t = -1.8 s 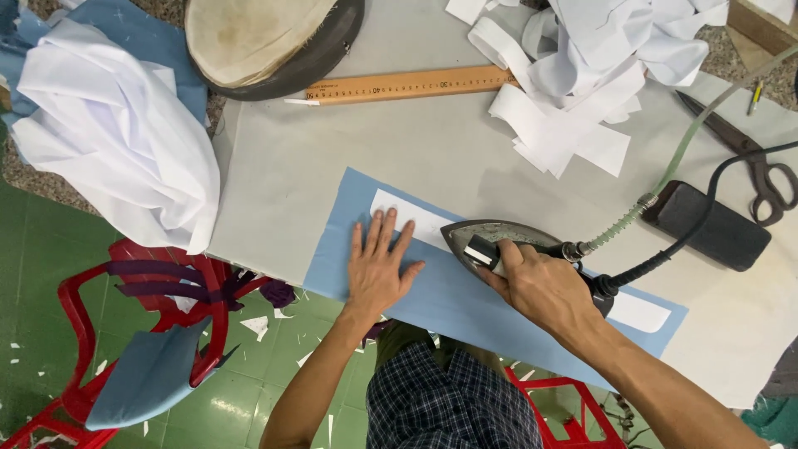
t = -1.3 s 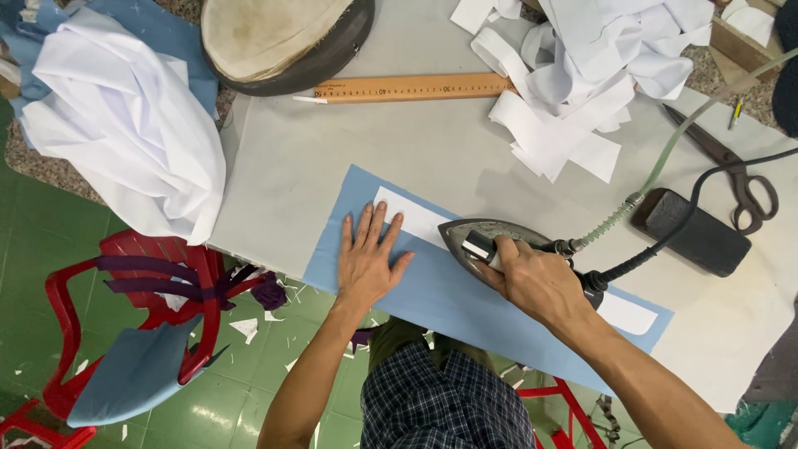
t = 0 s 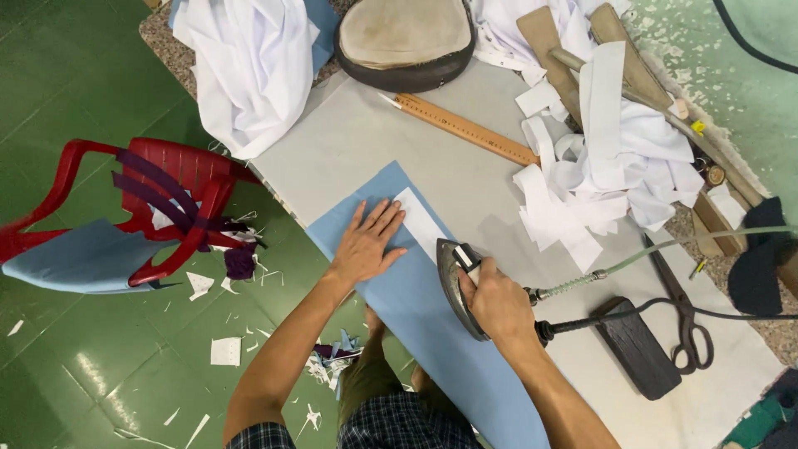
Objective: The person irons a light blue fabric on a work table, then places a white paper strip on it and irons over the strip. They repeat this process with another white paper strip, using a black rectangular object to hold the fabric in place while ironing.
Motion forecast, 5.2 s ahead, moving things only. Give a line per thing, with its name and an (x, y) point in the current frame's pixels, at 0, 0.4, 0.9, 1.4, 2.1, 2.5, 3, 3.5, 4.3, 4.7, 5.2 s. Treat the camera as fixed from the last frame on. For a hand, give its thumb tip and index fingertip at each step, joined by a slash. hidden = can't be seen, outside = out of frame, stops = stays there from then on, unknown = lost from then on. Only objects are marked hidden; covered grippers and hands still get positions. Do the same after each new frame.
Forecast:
steam iron: (481, 294) (478, 287) (436, 226) (436, 219) (444, 227) (429, 215) (415, 198) (424, 213) (416, 200) (405, 188) (406, 189)
black rectangular block: (637, 348) (637, 348) (637, 348) (637, 348) (512, 321) (485, 304) (481, 298) stops
left hand: (408, 250)/(405, 212) (404, 247)/(402, 209) (400, 244)/(392, 202) (549, 351)/(545, 350) (551, 347)/(552, 335) (493, 331)/(513, 302) (493, 337)/(509, 295) (497, 341)/(509, 294) (498, 333)/(507, 295) stops
right hand: (460, 278)/(483, 280) (461, 276)/(485, 274) (414, 220)/(441, 214) (409, 209)/(428, 203) (412, 215)/(435, 208) (394, 201)/(422, 194) (382, 180)/(410, 175) (389, 194)/(416, 189) (381, 181)/(408, 178) (372, 170)/(400, 167) (373, 167)/(399, 165)

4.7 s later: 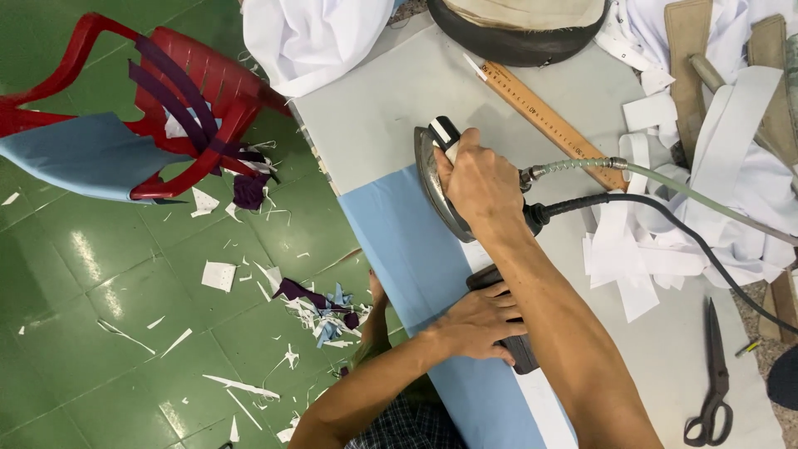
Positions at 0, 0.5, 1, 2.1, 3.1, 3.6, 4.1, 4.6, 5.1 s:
steam iron: (468, 185) (468, 186) (475, 213) (460, 180) (594, 235) (523, 310) stops
black rectangular block: (506, 319) (506, 320) (504, 322) (504, 318) (459, 215) (457, 191) (444, 161) (436, 138) (399, 114)
left hand: (520, 369)/(539, 332) (525, 368)/(541, 331) (527, 365)/(540, 329) (520, 364)/(538, 331) (460, 247)/(481, 217) (462, 195)/(471, 178) (456, 181)/(460, 144) (453, 179)/(455, 114) (410, 134)/(415, 89)
right hand: (434, 154)/(468, 157) (437, 151)/(467, 155) (441, 181)/(472, 184) (427, 148)/(460, 152) (541, 223)/(581, 219) (492, 290)/(516, 278) (494, 292)/(520, 298) stops

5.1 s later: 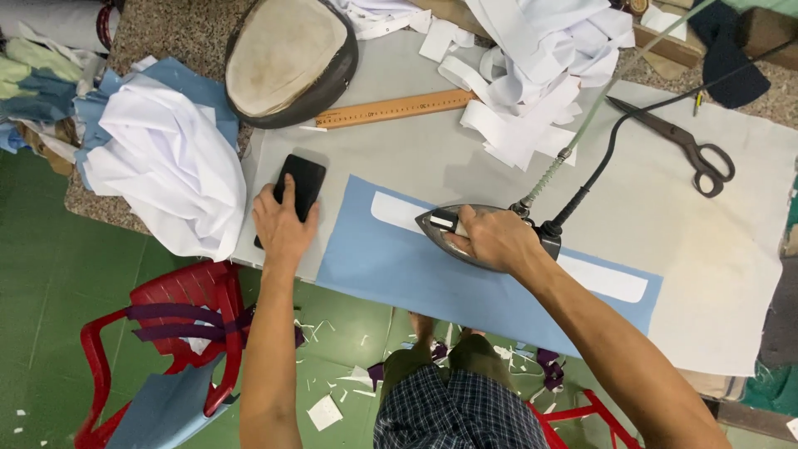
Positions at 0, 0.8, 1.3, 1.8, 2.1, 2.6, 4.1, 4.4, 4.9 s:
steam iron: (483, 236) (487, 241) (487, 243) (487, 242) (487, 242) (585, 290) (752, 297) (782, 306) (758, 300)
black rectangular block: (291, 202) (281, 211) (280, 212) (281, 209) (282, 211) (448, 236) (638, 299) (643, 300) (637, 296)
left hand: (315, 203)/(290, 176) (304, 209)/(274, 185) (304, 209)/(274, 184) (303, 207)/(274, 184) (307, 205)/(281, 182) (450, 259)/(480, 227) (636, 324)/(671, 292) stops
right hand: (448, 239)/(472, 225) (452, 241)/(471, 225) (452, 241)/(474, 227) (450, 240)/(472, 226) (452, 240)/(471, 225) (550, 292)/(569, 273) (748, 337)/(790, 303) (795, 337)/outside (749, 291)/(779, 265)

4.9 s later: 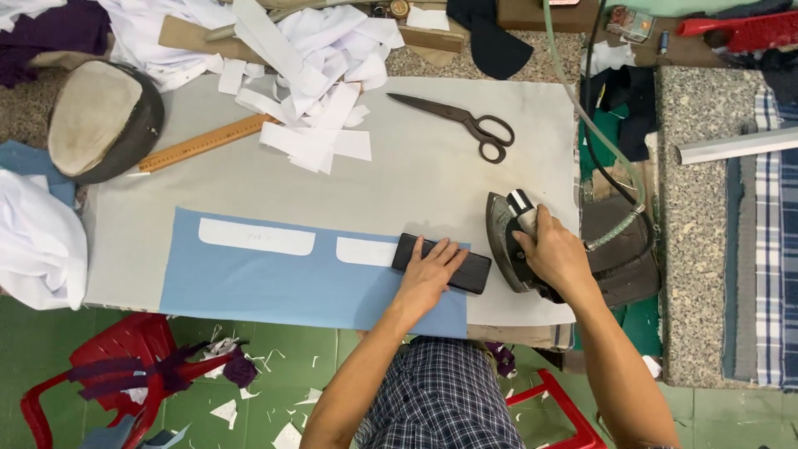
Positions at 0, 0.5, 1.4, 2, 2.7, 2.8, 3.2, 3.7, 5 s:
steam iron: (526, 244) (498, 251) (336, 257) (334, 255) (331, 259) stops
black rectangular block: (441, 263) (294, 238) (222, 212) (256, 233) (247, 235) stops
left hand: (445, 287)/(466, 251) (314, 257)/(319, 221) (254, 230)/(252, 197) (282, 260)/(293, 230) (281, 253)/(287, 229) stops
right hand: (513, 238)/(540, 209) (481, 240)/(506, 223) (317, 230)/(350, 232) (323, 229)/(344, 241) (321, 228)/(343, 241) stops

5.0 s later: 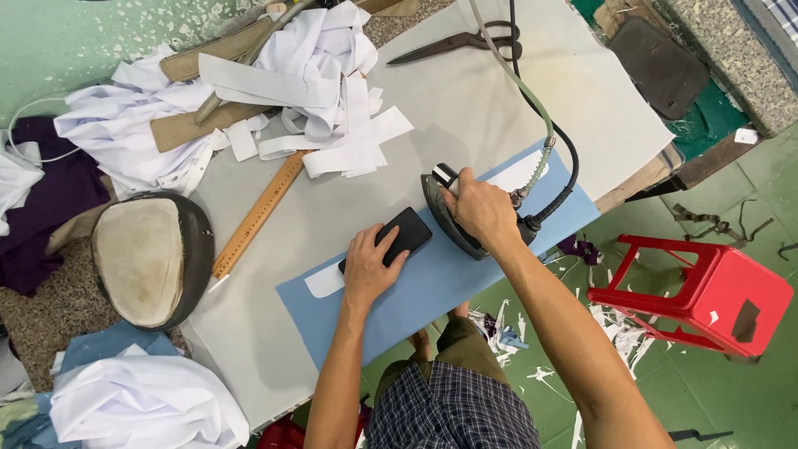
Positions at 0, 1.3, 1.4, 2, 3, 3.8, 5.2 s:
steam iron: (470, 215) (557, 145) (572, 138) (624, 96) (451, 182) (402, 235) (317, 289)
black rectangular block: (385, 246) (471, 199) (487, 190) (551, 156) (534, 181) (534, 181) (412, 245)
left hand: (407, 251)/(398, 226) (485, 219)/(470, 181) (499, 209)/(485, 172) (556, 182)/(549, 136) (344, 304)/(308, 308) (486, 242)/(476, 255) (459, 227)/(430, 208)
right hand: (443, 196)/(465, 195) (536, 152)/(542, 138) (552, 145)/(557, 131) (640, 112)/(637, 64) (448, 191)/(423, 170) (385, 253)/(385, 232) (295, 322)/(294, 292)

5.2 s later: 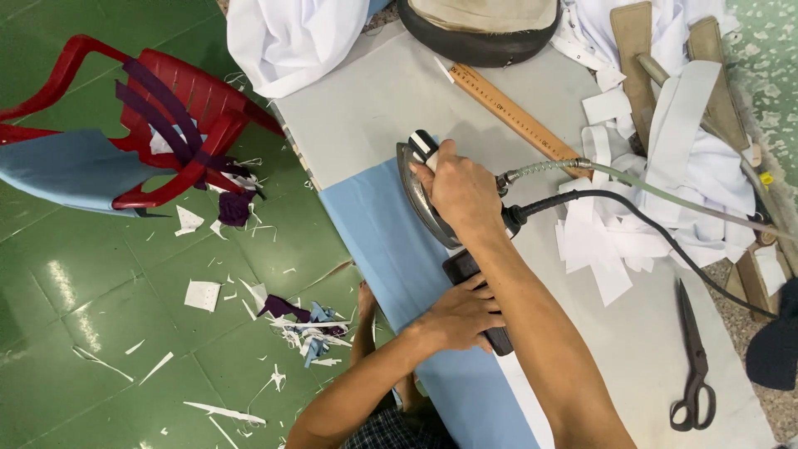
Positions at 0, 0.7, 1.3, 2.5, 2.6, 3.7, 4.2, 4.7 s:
steam iron: (448, 195) (450, 200) (438, 178) (436, 177) (436, 176) (428, 163) (431, 161) (433, 155)
left hand: (496, 355)/(518, 321) (494, 353)/(523, 323) (486, 356)/(519, 317) (495, 353)/(525, 319) (495, 353)/(526, 320) (485, 355)/(518, 324) (482, 349)/(491, 329) (488, 331)/(490, 324)
right hand: (413, 168)/(444, 166) (416, 173)/(447, 173) (405, 146)/(437, 153) (405, 146)/(434, 150) (405, 145)/(435, 148) (398, 134)/(426, 136) (401, 136)/(430, 140) (399, 127)/(429, 132)

